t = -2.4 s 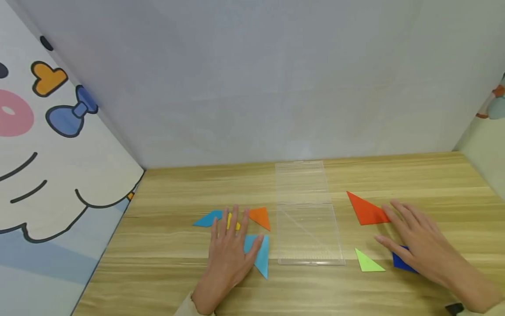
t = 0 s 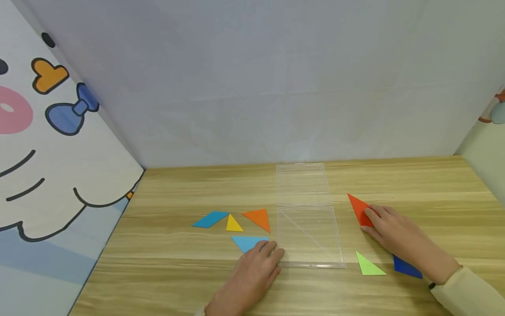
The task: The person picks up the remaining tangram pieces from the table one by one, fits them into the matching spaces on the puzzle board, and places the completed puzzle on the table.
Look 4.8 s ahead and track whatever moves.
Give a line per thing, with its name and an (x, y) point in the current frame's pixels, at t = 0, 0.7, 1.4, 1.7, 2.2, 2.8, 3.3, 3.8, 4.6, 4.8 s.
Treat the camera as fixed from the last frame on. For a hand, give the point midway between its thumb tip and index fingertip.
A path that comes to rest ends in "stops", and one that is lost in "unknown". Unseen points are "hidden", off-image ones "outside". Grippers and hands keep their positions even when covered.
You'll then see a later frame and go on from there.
large red triangle: (365, 215) (365, 213) (368, 206) (375, 206) (378, 207) (378, 207) (378, 215) (378, 217) (371, 216) (369, 216)

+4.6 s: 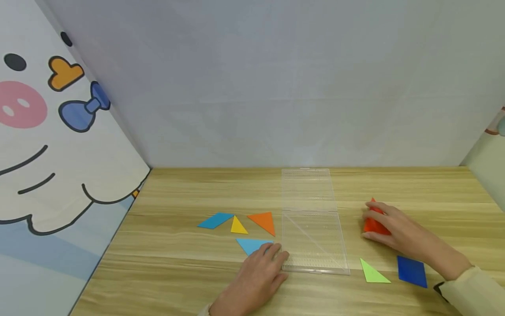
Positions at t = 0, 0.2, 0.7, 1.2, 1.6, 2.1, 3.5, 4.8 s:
large red triangle: (376, 224) (375, 224) (370, 224) (363, 226) (353, 228) (345, 230) (331, 237) (325, 235)
right hand: (353, 223) (351, 222) (347, 222) (340, 227) (333, 228) (326, 229) (315, 231) (314, 227)

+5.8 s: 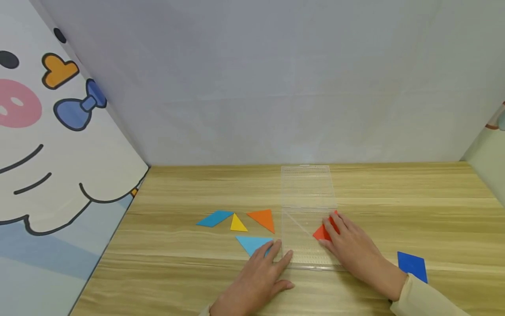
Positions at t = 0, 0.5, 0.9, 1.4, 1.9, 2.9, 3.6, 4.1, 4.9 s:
large light blue triangle: (254, 245) (254, 245) (254, 245) (254, 245) (246, 245) (262, 256) (260, 258) (257, 262) (254, 276)
left hand: (287, 261) (287, 261) (287, 262) (287, 260) (279, 252) (264, 248) (261, 254) (258, 256) (259, 262)
right hand: (316, 228) (315, 227) (318, 226) (324, 227) (327, 229) (329, 233) (329, 234) stops

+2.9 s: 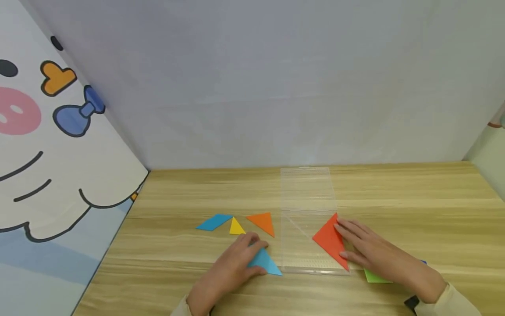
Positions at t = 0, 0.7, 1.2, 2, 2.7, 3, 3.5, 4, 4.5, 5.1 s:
large light blue triangle: (261, 260) (259, 261) (257, 265) (253, 280) (265, 272) (271, 268) (284, 252) (288, 260) (294, 266) (294, 268)
left hand: (264, 252) (261, 257) (257, 259) (258, 266) (269, 255) (274, 253) (280, 245) (283, 255) (284, 267) (291, 265)

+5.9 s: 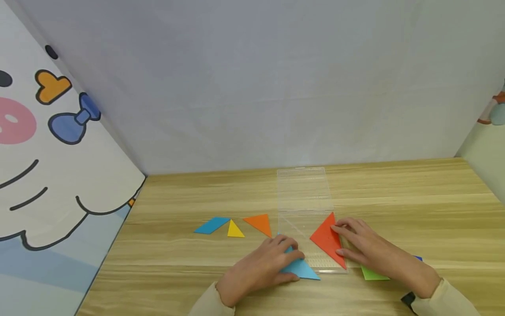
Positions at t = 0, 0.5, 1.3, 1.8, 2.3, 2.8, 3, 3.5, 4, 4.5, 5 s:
large light blue triangle: (294, 264) (291, 262) (298, 238) (299, 230) (302, 227) (304, 224) (305, 224) (300, 223) (304, 221) stops
left hand: (295, 261) (294, 259) (298, 236) (298, 227) (299, 223) (301, 221) (301, 222) (302, 229) (309, 227) unknown

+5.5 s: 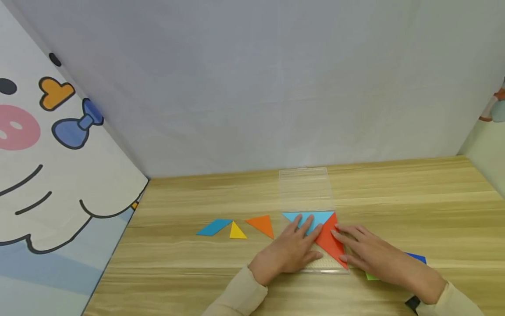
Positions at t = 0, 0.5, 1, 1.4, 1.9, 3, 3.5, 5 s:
left hand: (314, 234) (309, 233) (308, 231) (304, 230) (297, 230) (269, 227) (259, 225) (227, 221)

